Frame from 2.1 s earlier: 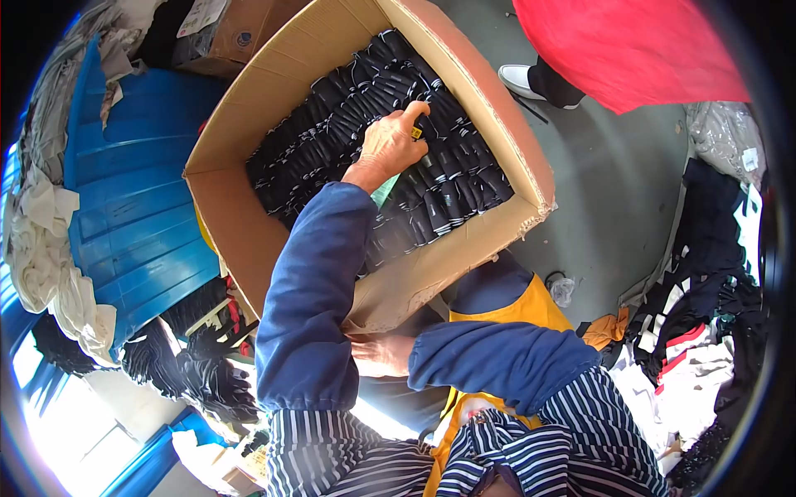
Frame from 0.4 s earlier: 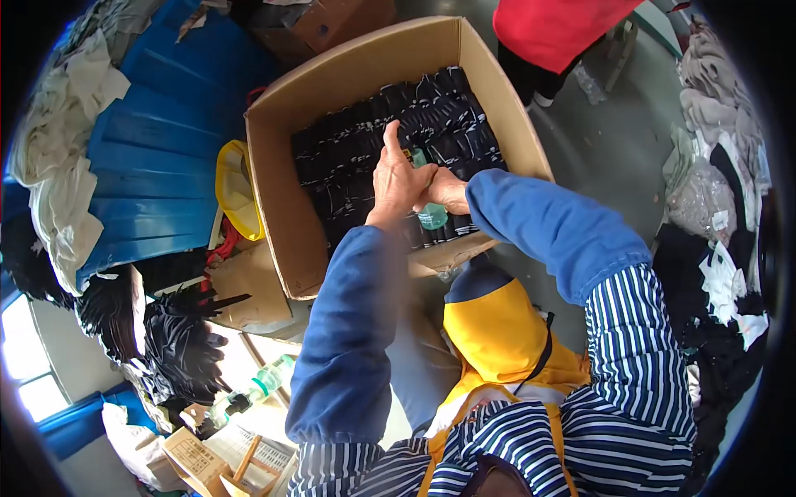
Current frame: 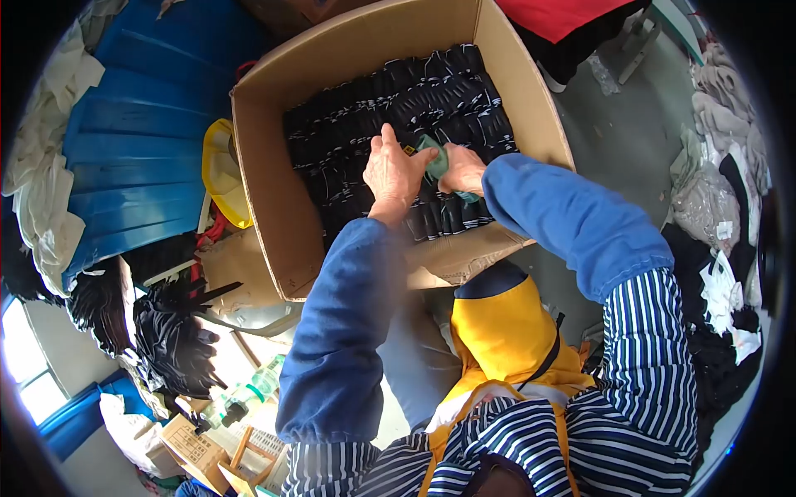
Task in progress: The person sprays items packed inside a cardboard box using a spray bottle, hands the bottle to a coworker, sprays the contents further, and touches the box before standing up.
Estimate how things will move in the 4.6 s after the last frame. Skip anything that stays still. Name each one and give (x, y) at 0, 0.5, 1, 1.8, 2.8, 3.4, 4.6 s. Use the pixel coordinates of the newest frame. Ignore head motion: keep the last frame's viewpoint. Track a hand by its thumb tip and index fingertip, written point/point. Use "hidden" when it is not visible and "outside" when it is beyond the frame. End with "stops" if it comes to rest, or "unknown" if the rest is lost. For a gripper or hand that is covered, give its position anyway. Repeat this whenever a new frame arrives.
green spray bottle with black nozzle: (439, 165) (434, 151) (437, 148) (386, 189) (420, 172) (448, 171) (396, 157)
left hand: (431, 152)/(389, 129) (431, 152)/(403, 152) (393, 133)/(389, 141) (397, 160)/(355, 105) (444, 154)/(448, 116) (479, 160)/(478, 114) (435, 102)/(321, 12)
right hand: (445, 189)/(445, 159) (452, 174)/(454, 152) (459, 167)/(450, 144) (421, 226)/(413, 205) (330, 290)/(325, 315) (350, 301)/(345, 322) (386, 241)/(400, 136)

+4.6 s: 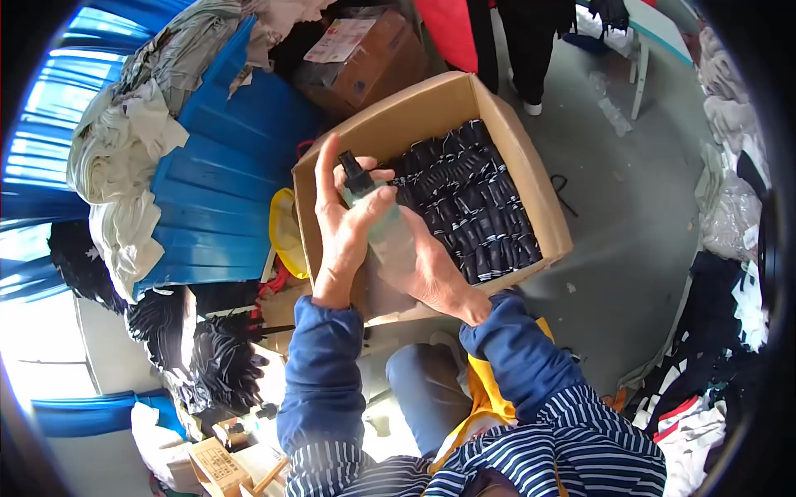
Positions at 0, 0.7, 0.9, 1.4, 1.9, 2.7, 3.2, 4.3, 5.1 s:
green spray bottle with black nozzle: (381, 221) (385, 220) (387, 215) (385, 217) (386, 213) (430, 225) (409, 238) (373, 264) (364, 273)
left hand: (389, 189)/(332, 137) (409, 203)/(347, 155) (406, 201)/(343, 161) (400, 208)/(341, 156) (410, 207)/(354, 155) (441, 217)/(450, 184) (423, 224)/(423, 188) (381, 238)/(360, 211) (368, 247)/(343, 224)
right hand: (381, 274)/(390, 208) (393, 261)/(408, 207) (402, 253)/(415, 202) (394, 261)/(413, 221) (388, 267)/(405, 232) (368, 355)/(358, 343) (386, 365)/(383, 356) (383, 354)/(377, 349) (379, 352)/(375, 349)

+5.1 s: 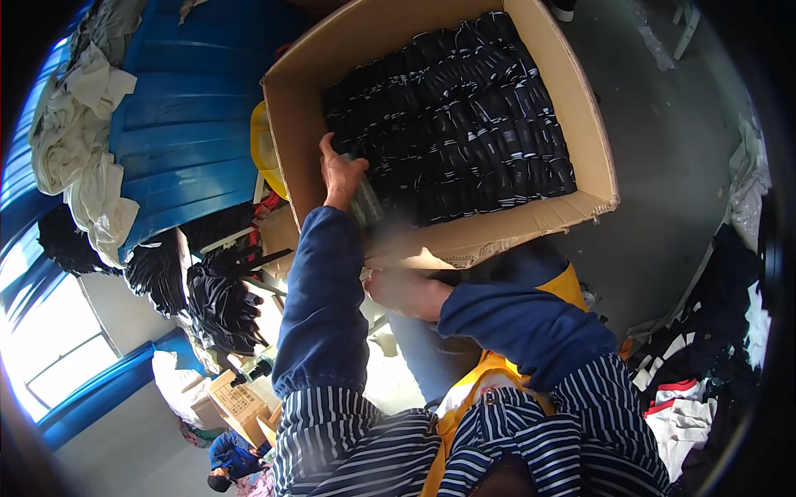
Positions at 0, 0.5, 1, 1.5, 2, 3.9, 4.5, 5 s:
green spray bottle with black nozzle: (359, 193) (358, 162) (381, 137) (408, 119) (452, 95) (250, 371) (333, 382) (368, 412)
green spray bottle with yellow label: hidden hidden hidden hidden hidden (294, 389) (294, 389) (275, 364)
left hand: (363, 162)/(330, 136) (361, 134)/(327, 104) (393, 110)/(365, 77) (422, 94)/(399, 56) (468, 74)/(447, 30) (252, 376)/(216, 359) (351, 382)/(302, 369) (382, 407)/(352, 397)
right hand: (380, 290)/(374, 286) (378, 290)/(369, 280) (392, 297)/(379, 279) (384, 300)/(365, 280) (391, 308)/(380, 296) unknown

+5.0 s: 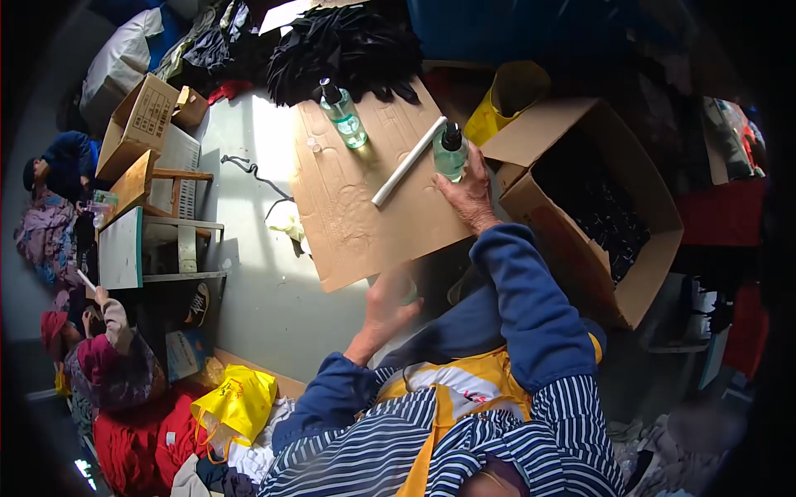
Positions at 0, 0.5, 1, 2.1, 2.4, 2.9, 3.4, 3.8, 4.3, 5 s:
green spray bottle with black nozzle: (403, 288) hidden hidden hidden (481, 204) (481, 204) hidden hidden hidden hidden
green spray bottle with yellow label: (450, 153) (452, 157) (643, 195) (619, 367) (623, 373) (653, 394) (686, 284) (662, 271) (651, 268) (653, 262)
left hand: (416, 298)/(409, 260) (419, 291)/(406, 244) (447, 288)/(451, 260) (486, 207)/(474, 193) (483, 221)/(471, 206) (546, 218)/(545, 195) (502, 160)/(496, 147) (536, 155)/(533, 145) (535, 157)/(536, 147) (534, 164)/(538, 158)
right hand: (436, 178)/(461, 136) (444, 168)/(468, 132) (630, 199)/(643, 191) (614, 365)/(621, 367) (615, 371)/(624, 375) (648, 382)/(656, 386) (674, 284)/(680, 281) (647, 276)/(657, 268) (637, 273)/(649, 271) (641, 264)/(652, 267)

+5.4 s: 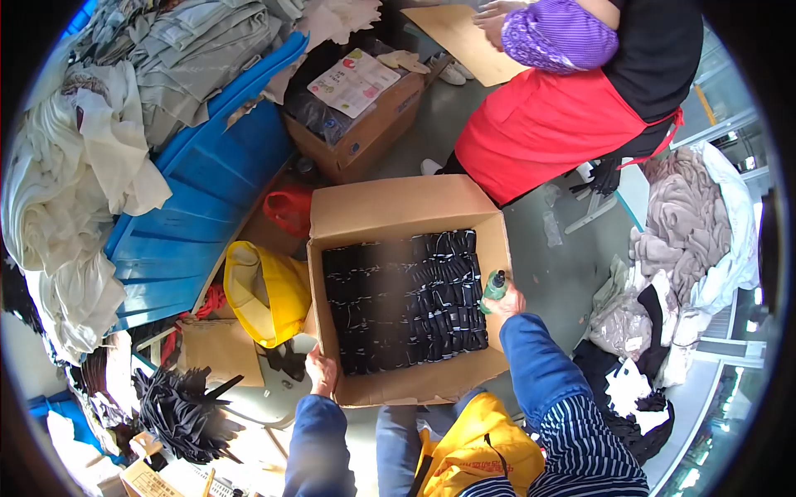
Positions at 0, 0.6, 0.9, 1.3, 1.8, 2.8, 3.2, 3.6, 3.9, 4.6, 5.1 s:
green spray bottle with yellow label: (494, 291) (518, 282) (509, 285) (491, 292) (485, 282) (517, 153) (521, 161) (535, 168) (539, 168) (549, 177) (603, 167)
open cardboard box of black socks: (407, 296) (421, 328) (416, 311) (408, 288) stops
left hand: (322, 349)/(325, 339) (347, 405)/(347, 396) (345, 380)/(346, 371) (378, 347)/(362, 323) (430, 333)/(402, 303) (406, 371)/(396, 359) (371, 369)/(360, 358) (379, 377)/(370, 370) (398, 375)/(388, 365) (426, 382)/(416, 371) (412, 444)/(393, 432)
right hand: (483, 301)/(499, 281) (502, 289)/(511, 268) (495, 292)/(506, 272) (486, 299)/(498, 279) (473, 289)/(481, 269) (514, 142)/(535, 132) (516, 153)/(537, 143) (526, 163)/(544, 157) (531, 160)/(551, 152) (533, 176)/(553, 166) (522, 277)/(529, 249)

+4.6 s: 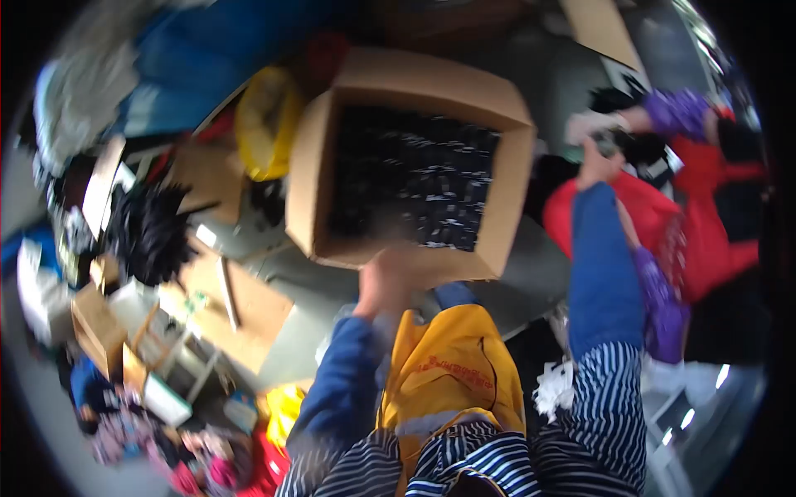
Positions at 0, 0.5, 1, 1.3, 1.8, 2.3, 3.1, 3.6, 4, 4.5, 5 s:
green spray bottle with yellow label: (601, 139) (656, 158) (656, 158) (656, 158) (656, 158) (656, 158) (656, 158) (656, 158) (656, 158) (656, 158) hidden
left hand: (395, 266)/(390, 250) (355, 322)/(342, 301) (391, 351)/(388, 341) (383, 327)/(374, 325) (365, 328)/(362, 315) (408, 329)/(398, 304) (452, 253)/(444, 206) (475, 265)/(477, 225) (359, 302)/(355, 288) (352, 302)/(346, 297) (379, 320)/(372, 319)
right hand: (585, 132)/(606, 139) (535, 206)/(552, 187) (526, 342)/(527, 341) (550, 364)/(547, 360) (497, 389)/(497, 389) (531, 370)/(532, 369) (518, 381)/(521, 381) (634, 409)/(647, 401) unknown

